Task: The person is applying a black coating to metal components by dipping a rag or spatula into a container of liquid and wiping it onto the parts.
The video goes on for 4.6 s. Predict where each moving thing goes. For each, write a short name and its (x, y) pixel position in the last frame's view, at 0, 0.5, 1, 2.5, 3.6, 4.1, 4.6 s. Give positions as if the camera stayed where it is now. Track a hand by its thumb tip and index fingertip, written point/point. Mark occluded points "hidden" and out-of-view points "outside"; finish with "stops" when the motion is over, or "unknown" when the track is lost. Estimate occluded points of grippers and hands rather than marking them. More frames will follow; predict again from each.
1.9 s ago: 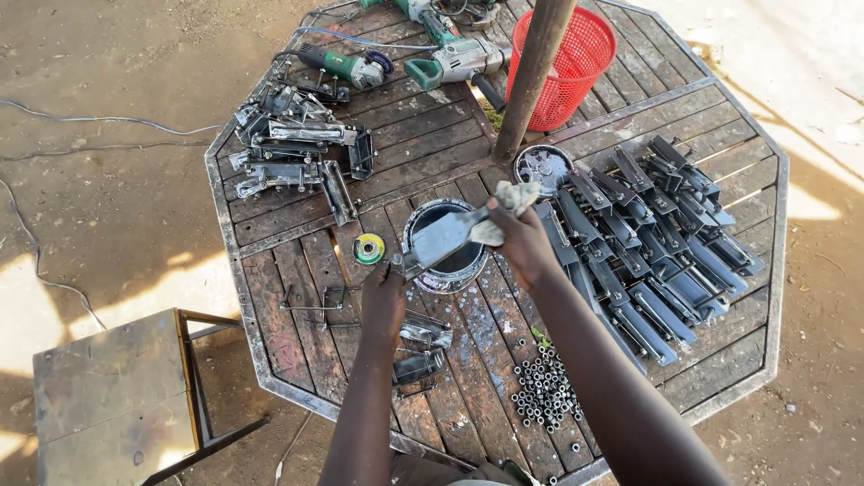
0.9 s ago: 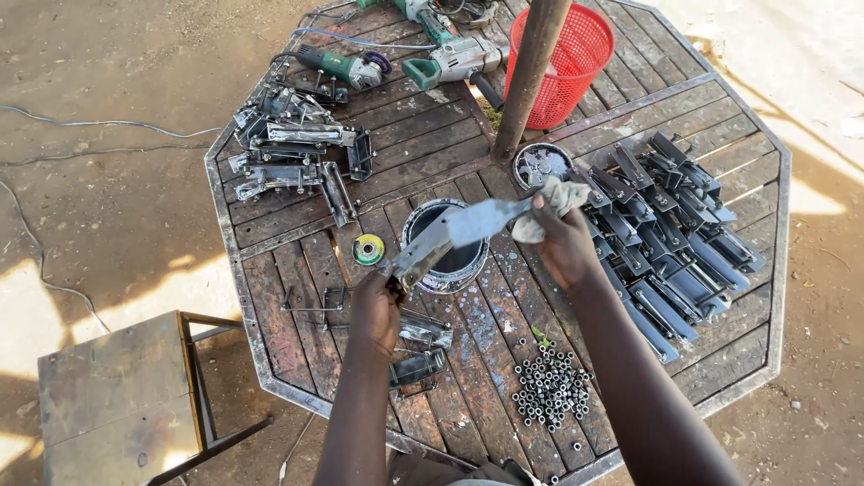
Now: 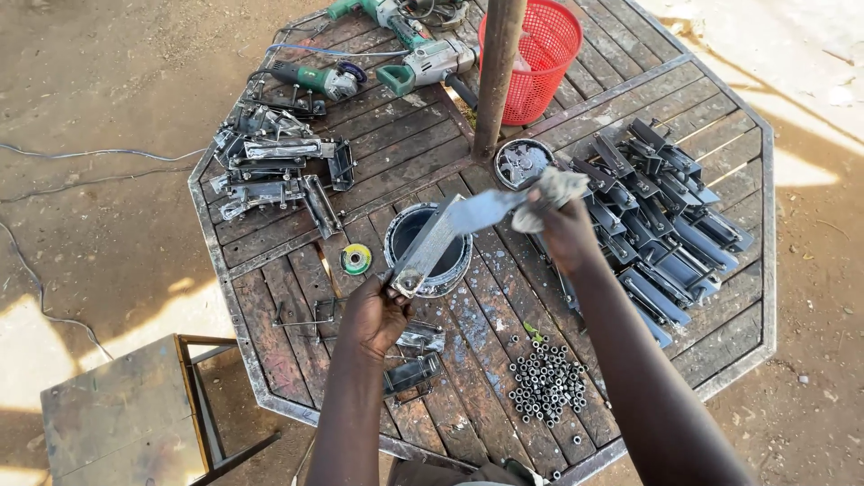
paintbrush with rag-wrapped handle: (521, 201) (557, 180) (504, 218) (591, 161) (482, 289) (528, 226) (534, 207)
metal angle bracket with holes: (431, 247) (438, 246) (445, 233) (459, 227) (454, 228) (462, 232) (463, 237)
left hand: (389, 275)/(387, 290) (394, 274)/(390, 289) (407, 258)/(405, 274) (415, 255)/(415, 270) (412, 255)/(409, 279) (406, 258)/(416, 247) (408, 256)/(421, 247)
right hand: (530, 201)/(526, 194) (573, 179)/(570, 174) (519, 217)/(520, 205) (601, 165)/(592, 160) (496, 338)/(478, 302) (542, 228)/(534, 219) (542, 205)/(539, 203)

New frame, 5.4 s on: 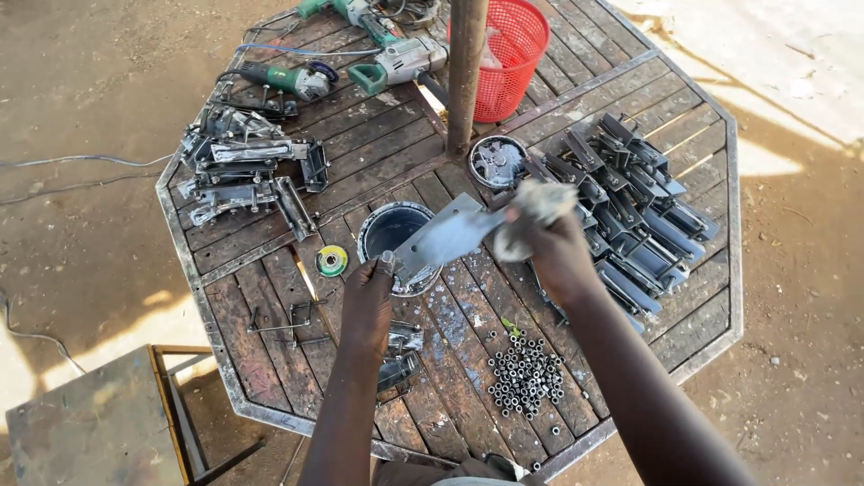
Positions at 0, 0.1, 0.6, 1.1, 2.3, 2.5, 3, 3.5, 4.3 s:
paintbrush with rag-wrapped handle: (498, 220) (495, 223) (477, 249) (522, 225) (564, 244) (485, 261) (430, 285) (409, 332) (425, 227)
metal angle bracket with holes: (436, 238) (441, 239) (440, 225) (436, 231) (400, 272) (407, 293) (408, 271) (391, 305) (309, 305)
left hand: (383, 259)/(401, 272) (384, 260)/(397, 279) (391, 258)/(391, 274) (388, 263)/(387, 279) (359, 301)/(365, 306) (363, 301)/(367, 306) (404, 283)/(402, 288) (392, 314)/(405, 331) (292, 334)/(300, 348)
right hand: (507, 211)/(504, 206) (507, 216)/(505, 206) (503, 229)/(496, 218) (530, 216)/(523, 200) (548, 241)/(547, 228) (480, 275)/(475, 248) (425, 283)/(430, 282) (414, 322)/(404, 321) (420, 229)/(425, 221)

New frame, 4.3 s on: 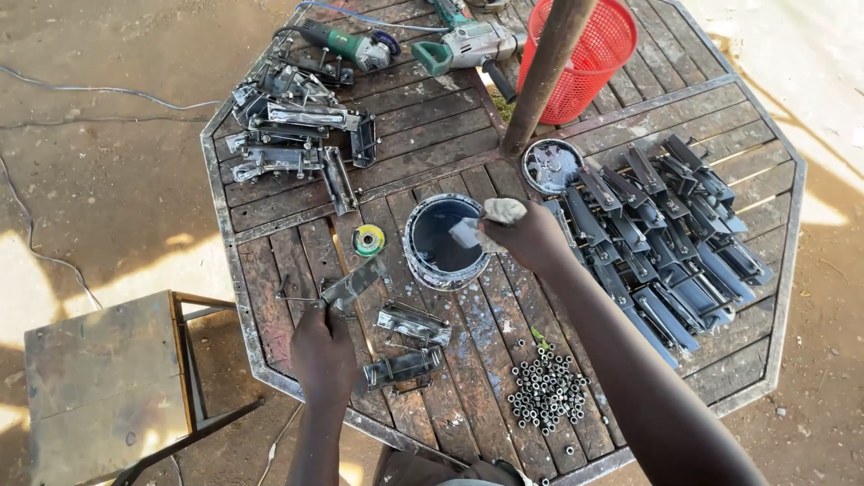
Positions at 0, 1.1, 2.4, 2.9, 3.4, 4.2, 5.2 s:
paintbrush with rag-wrapped handle: (486, 225) (517, 231) (547, 237) (567, 249) (521, 267) (472, 244) (516, 249)
metal angle bracket with holes: (352, 285) (412, 262) (456, 250) (461, 249) (471, 243) (441, 233) (444, 227)
left hand: (332, 312)/(338, 326) (369, 290)/(386, 298) (415, 265)/(427, 275) (417, 266)/(429, 271) (430, 256)/(446, 263) (405, 236)/(427, 253) (415, 236)/(429, 249)
right hand: (482, 228)/(485, 219) (531, 219)/(531, 224) (570, 224)/(565, 230) (577, 242)/(570, 244) (515, 281)/(519, 250) (466, 250)/(471, 227) (519, 248)/(527, 247)

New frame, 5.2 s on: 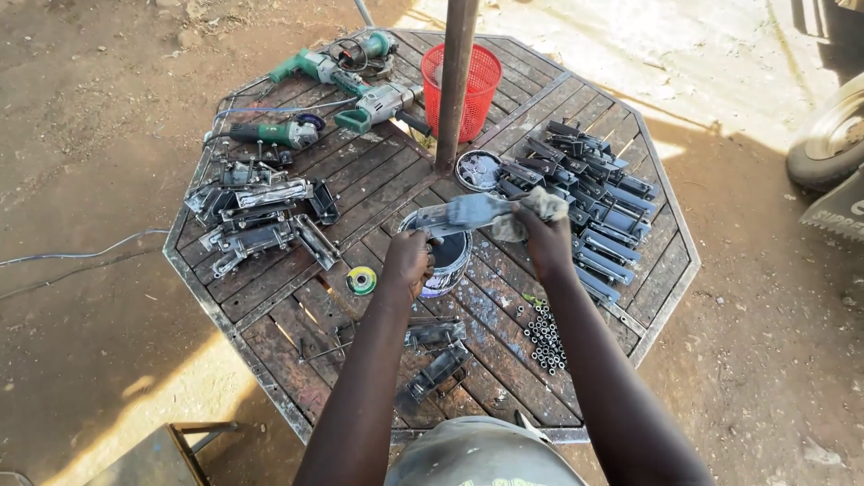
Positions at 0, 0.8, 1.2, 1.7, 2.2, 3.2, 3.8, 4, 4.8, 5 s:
paintbrush with rag-wrapped handle: (508, 209) (536, 205) (550, 203) (556, 202) (557, 208) (516, 225) (519, 227) (510, 224) (572, 240) (602, 238)
metal angle bracket with holes: (447, 220) (458, 225) (456, 219) (459, 216) (456, 229) (458, 238) (461, 234) (465, 229) (460, 236) (462, 255)
left hand: (427, 235)/(442, 241) (432, 248)/(441, 251) (431, 241)/(441, 246) (431, 237)/(437, 245) (423, 249)/(425, 258) (428, 256)/(436, 259) (430, 242)/(442, 244) (429, 240)/(438, 250) (423, 250)/(429, 247) (421, 264)/(423, 263)
right hand: (510, 206)/(514, 206) (543, 208)/(550, 203) (548, 205)/(552, 203) (560, 196)/(561, 192) (558, 204)/(565, 197) (520, 225)/(517, 217) (524, 213)/(535, 210) (516, 210)/(522, 210) (572, 227)/(576, 225) (607, 226)/(612, 224)

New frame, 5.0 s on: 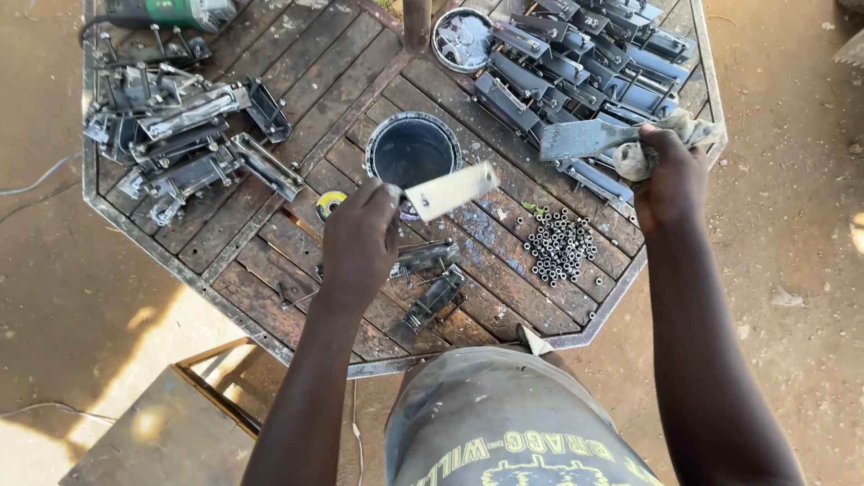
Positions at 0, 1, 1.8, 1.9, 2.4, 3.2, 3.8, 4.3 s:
paintbrush with rag-wrapped handle: (626, 138) (569, 141) (551, 153) (561, 152) (547, 190) (447, 142) (438, 151) (438, 151)
metal angle bracket with holes: (450, 192) (476, 241) (484, 234) (481, 231) (384, 229) (356, 225) (295, 246) (283, 303)
U-shaped metal bolt: (300, 297) (300, 297) (300, 297) (300, 297) (300, 297) (300, 297) (300, 297) (334, 311)
left hand: (398, 210)/(400, 208) (436, 241)/(440, 244) (436, 237)/(435, 235) (423, 231)/(425, 223) (340, 265)/(351, 264) (318, 263)/(333, 268) (273, 291)/(288, 290) (285, 355)/(281, 345)
right hand: (639, 129)/(647, 125) (581, 114)/(568, 129) (553, 139)/(548, 145) (558, 148)/(555, 150) (576, 199)/(562, 202) (488, 209)/(457, 176) (379, 291)/(371, 287) (390, 304)/(383, 304)

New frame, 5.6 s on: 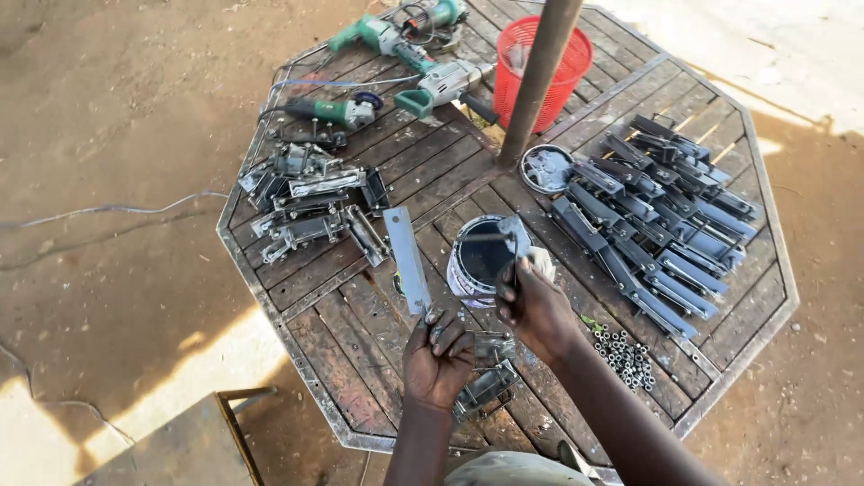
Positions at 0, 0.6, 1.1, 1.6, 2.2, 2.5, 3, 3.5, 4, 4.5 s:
metal angle bracket with holes: (408, 261) (410, 244) (425, 241) (429, 241) (448, 246) (483, 297) (459, 317) (459, 302) (446, 311) (426, 319)
U-shaped metal bolt: (506, 244) (493, 257) (511, 252) (519, 238) (502, 258) (501, 312) (491, 301) (484, 292) (475, 309) (455, 281)
left hand: (431, 316)/(425, 335) (444, 312)/(434, 324) (452, 307)/(442, 319) (456, 307)/(446, 319) (455, 313)/(452, 324) (454, 326)/(458, 341) (446, 329)/(449, 345) (440, 341)/(448, 357) (452, 312)/(468, 335) (448, 349)/(390, 323)
right hand: (518, 267)/(502, 280) (510, 239)/(496, 257) (514, 238)/(498, 259) (509, 242)/(490, 240) (503, 260)/(496, 241) (504, 250)/(494, 230) (480, 321)/(474, 309) (468, 309)/(478, 314) (458, 337)/(466, 335) (526, 277)/(556, 263)

